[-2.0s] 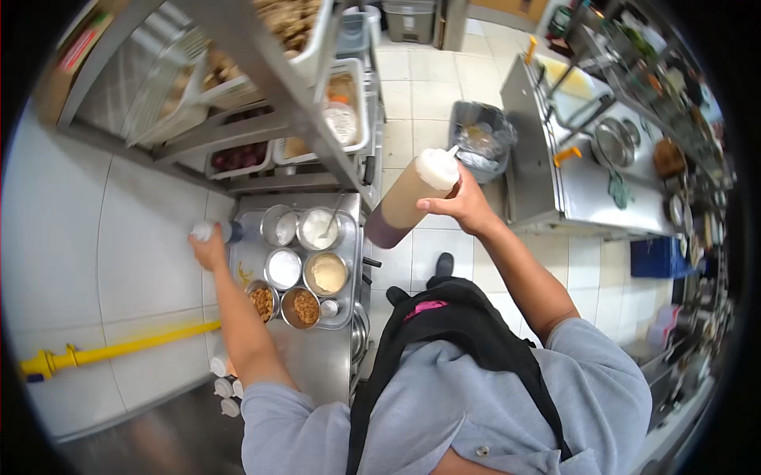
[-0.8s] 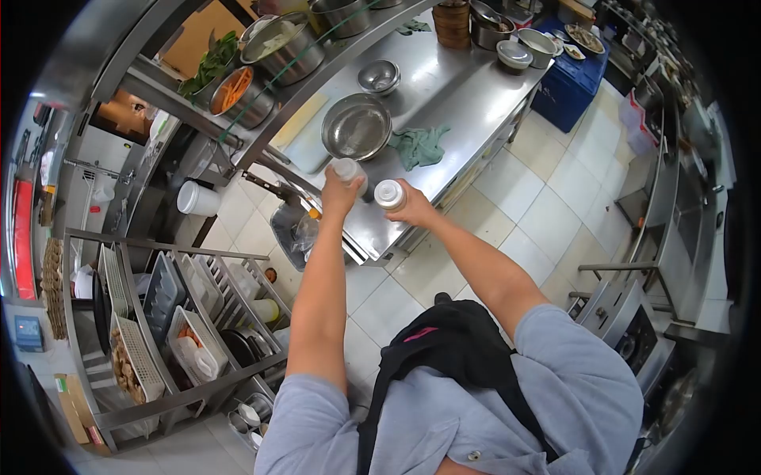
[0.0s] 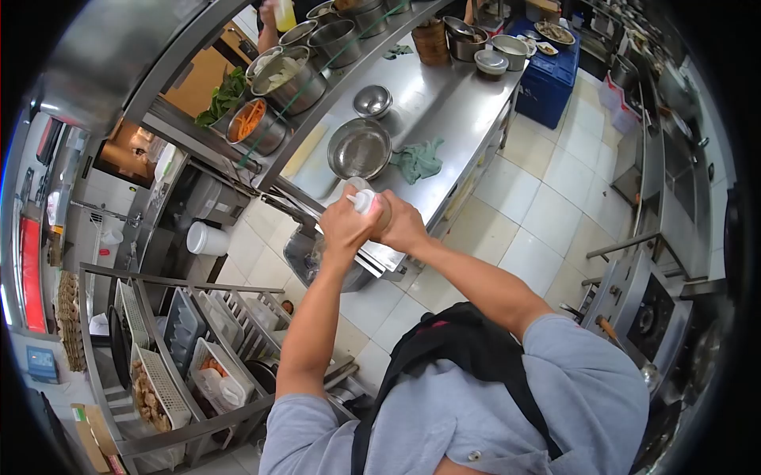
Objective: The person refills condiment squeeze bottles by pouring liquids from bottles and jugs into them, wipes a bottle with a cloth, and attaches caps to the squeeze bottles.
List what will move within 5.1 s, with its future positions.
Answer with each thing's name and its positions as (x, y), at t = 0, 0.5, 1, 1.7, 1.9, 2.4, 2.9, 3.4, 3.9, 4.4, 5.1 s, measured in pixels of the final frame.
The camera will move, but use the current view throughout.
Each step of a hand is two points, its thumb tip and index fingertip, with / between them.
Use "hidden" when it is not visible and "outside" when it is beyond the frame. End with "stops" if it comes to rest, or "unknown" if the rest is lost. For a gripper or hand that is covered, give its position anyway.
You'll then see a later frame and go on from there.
squeeze bottle of brown sauce: (376, 215) (392, 214) (436, 166) (462, 129) (474, 124) (458, 127) (454, 131) (454, 137) (446, 135) stops
white nozzle cap: (365, 202) (377, 207) (415, 168) (411, 158) (411, 198) (403, 195) stops
green cloth: (419, 159) (419, 159) (419, 159) (419, 159) (419, 159) (430, 111) (455, 111) (440, 130) (435, 125) (433, 121) (412, 212)
left hand: (380, 201)/(359, 196) (387, 230)/(388, 194) (436, 170)/(416, 150) (438, 146)/(417, 143) (432, 188)/(410, 177) (433, 110)/(431, 103) (455, 113)/(456, 110) (438, 115)/(433, 113) (441, 119)/(433, 119) (438, 118)/(432, 117) (413, 201)/(402, 201)
right hand: (373, 234)/(380, 203) (393, 229)/(392, 200) (438, 178)/(435, 153) (460, 139)/(461, 121) (468, 132)/(470, 117) (456, 135)/(454, 118) (452, 139)/(449, 126) (449, 143)/(453, 120) (439, 145)/(446, 127) (436, 146)/(440, 130) (450, 170)/(453, 150)

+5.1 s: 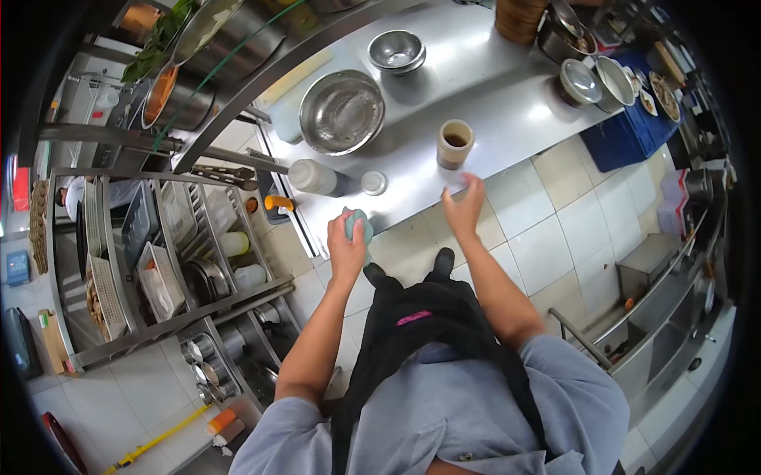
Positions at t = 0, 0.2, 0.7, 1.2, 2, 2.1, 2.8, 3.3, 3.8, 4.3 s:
squeeze bottle of brown sauce: (453, 145) (453, 145) (453, 145) (453, 145) (453, 145) (453, 145) (453, 145) (453, 145) (447, 145) (288, 241)
white nozzle cap: (373, 182) (376, 183) (382, 186) (386, 188) (391, 201) (394, 205) (414, 191) (397, 167) (386, 160) hidden
green cloth: (359, 227) (357, 196) (368, 201) (362, 198) (372, 204) (375, 204) (370, 200) (357, 212) stops
left hand: (365, 218)/(354, 209) (374, 187)/(361, 178) (367, 192)/(363, 183) (380, 198)/(375, 185) (374, 214)/(374, 200) (381, 210)/(380, 196) (372, 206)/(366, 188) (357, 241)/(354, 219) (319, 255)/(312, 234) (245, 290)/(246, 283)
right hand: (440, 190)/(458, 168) (390, 199)/(388, 173) (388, 202)/(371, 175) (393, 204)/(377, 180) (393, 215)/(386, 190) (393, 221)/(387, 196) (418, 199)/(417, 190) (394, 183)/(411, 156) (423, 151)/(455, 133) (262, 256)/(283, 221)

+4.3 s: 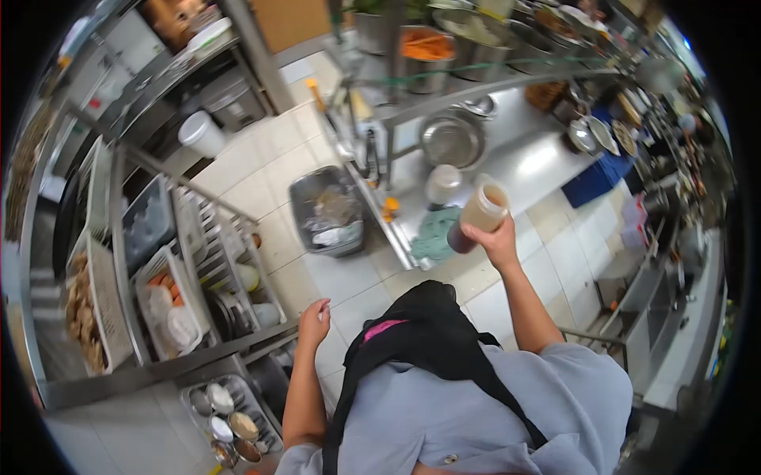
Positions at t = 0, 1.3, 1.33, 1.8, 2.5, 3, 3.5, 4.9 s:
squeeze bottle of brown sauce: (478, 218) (366, 74) stops
clear, nearly empty plastic jug: hidden hidden hidden hidden (360, 129) (365, 128) (332, 43) (350, 0)
yellow jug cap: hidden hidden hidden hidden hidden hidden (333, 52) (353, 8)
left hand: (327, 308)/(328, 299) (257, 166)/(259, 170) (259, 159)/(261, 163) (264, 110)/(267, 113) (349, 123)/(357, 127) (358, 130)/(360, 133) (318, 53)/(327, 49) (352, 9)/(365, 2)
right hand: (464, 227)/(480, 199) (357, 72)/(377, 68) (360, 73)/(380, 71) (322, 96)/(329, 94) (261, 154)/(261, 159) (280, 129)/(282, 134) (330, 49)/(338, 53) (347, 11)/(355, 6)

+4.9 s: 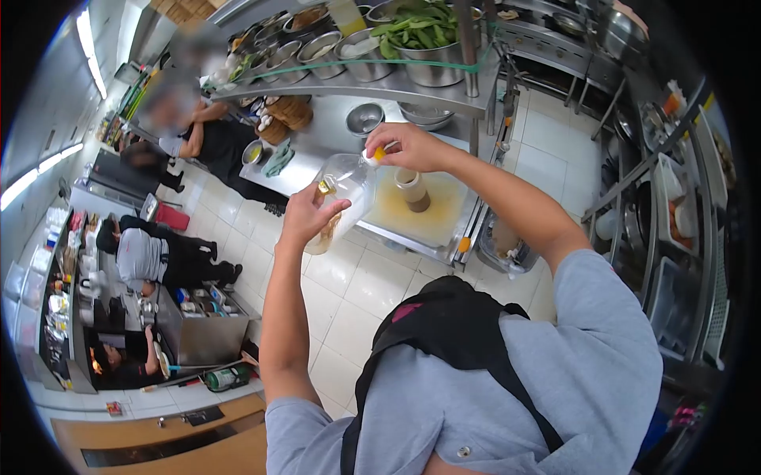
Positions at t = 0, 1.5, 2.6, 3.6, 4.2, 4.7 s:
clear, nearly empty plastic jug: (339, 199) (353, 143) (351, 141) (374, 233) (392, 399) (402, 410)
yellow jug cap: (377, 153) (482, 178) (462, 180) (396, 173) (365, 360) (377, 391)
left hand: (348, 204)/(320, 204) (383, 181)/(374, 158) (383, 180)/(371, 159) (384, 229)/(364, 244) (400, 389)/(393, 403) (417, 405)/(417, 421)
right hand: (382, 164)/(371, 156) (478, 187)/(477, 176) (459, 186)/(457, 177) (400, 184)/(390, 172) (377, 362)/(361, 363) (378, 398)/(375, 387)

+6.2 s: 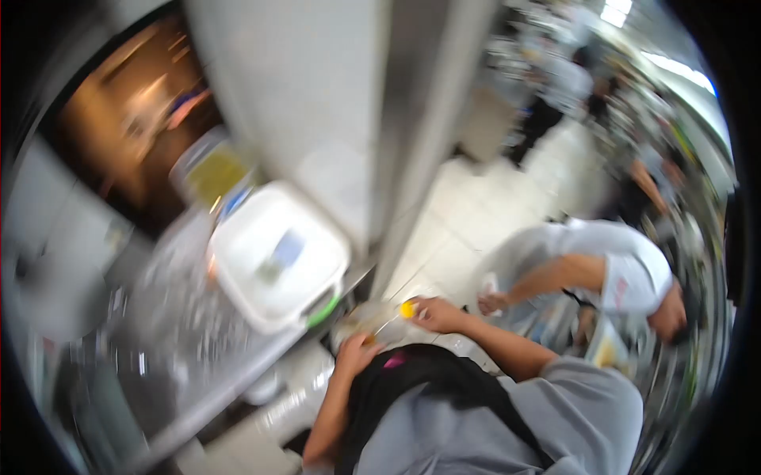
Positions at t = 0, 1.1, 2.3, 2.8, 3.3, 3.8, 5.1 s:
left hand: (383, 346)/(371, 339) (371, 336)/(368, 335) (350, 378)/(352, 367) (365, 343)/(365, 342) (458, 318)/(452, 320) (521, 351)/(522, 353) (523, 377)/(520, 377)
right hand: (413, 321)/(410, 310) (405, 320)/(418, 307) (408, 464)/(409, 462) (434, 440)/(432, 439) (480, 442)/(477, 443) (480, 422)/(477, 422) (483, 419)/(481, 419)

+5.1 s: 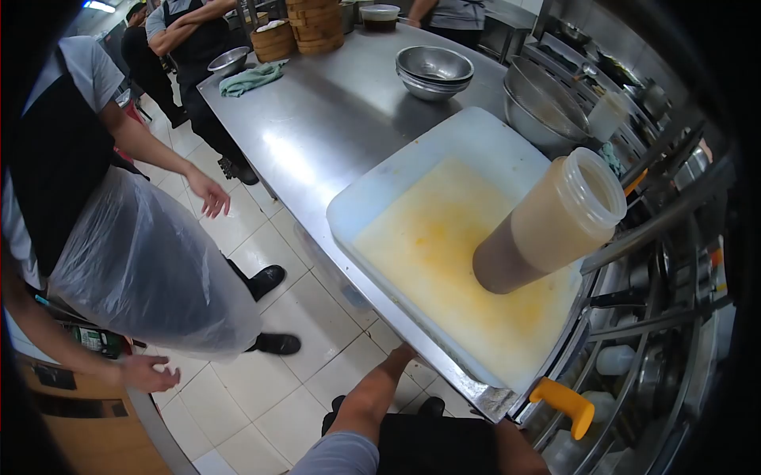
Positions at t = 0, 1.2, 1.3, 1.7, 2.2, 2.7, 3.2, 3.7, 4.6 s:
jug of dark sauce with yellow cap: hidden hidden (412, 336) (399, 330) (361, 354) (281, 449) (115, 210) outside (256, 41)
left hand: (428, 340)/(428, 339) (450, 331)/(445, 324) (453, 331)/(447, 323) (444, 330)/(437, 319) (385, 364)/(368, 364) (313, 469)/(285, 471) (168, 347)/(178, 372) (294, 37)/(265, 112) (243, 71)/(245, 113)
right hand: (480, 406)/(479, 400) (490, 420)/(483, 418) (489, 419)/(483, 418) (488, 413)/(484, 414) (483, 422)/(482, 425) (308, 444)/(353, 426) unknown

